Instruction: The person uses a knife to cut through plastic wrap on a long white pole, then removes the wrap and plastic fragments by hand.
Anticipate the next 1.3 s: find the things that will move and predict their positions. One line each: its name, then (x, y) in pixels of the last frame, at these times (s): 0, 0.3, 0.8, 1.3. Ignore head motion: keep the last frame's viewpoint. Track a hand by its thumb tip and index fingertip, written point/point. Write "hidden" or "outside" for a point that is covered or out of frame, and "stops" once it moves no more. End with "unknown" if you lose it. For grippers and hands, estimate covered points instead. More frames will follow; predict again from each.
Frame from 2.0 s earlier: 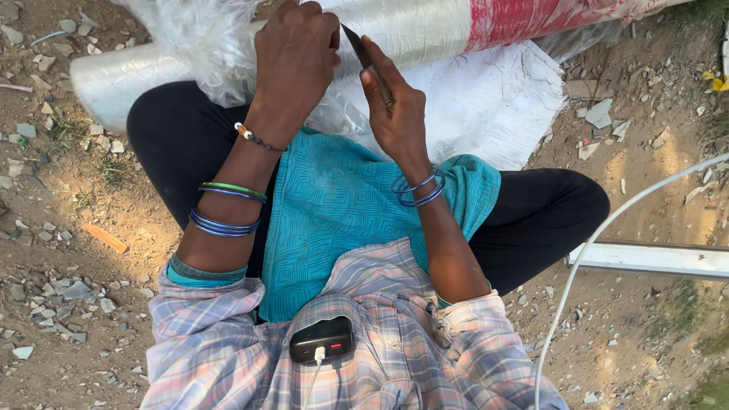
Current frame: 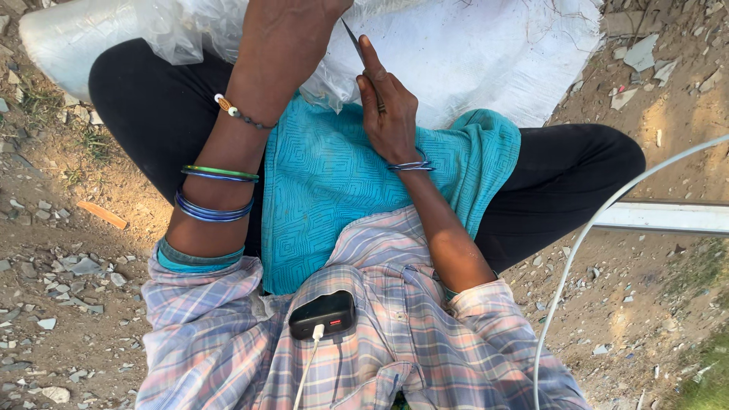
small knife with dark blade: (364, 61) (360, 70) (367, 72) (380, 63)
right hand: (361, 77)/(370, 41) (364, 86)/(364, 47) (371, 89)/(370, 51) (380, 71)/(400, 39)

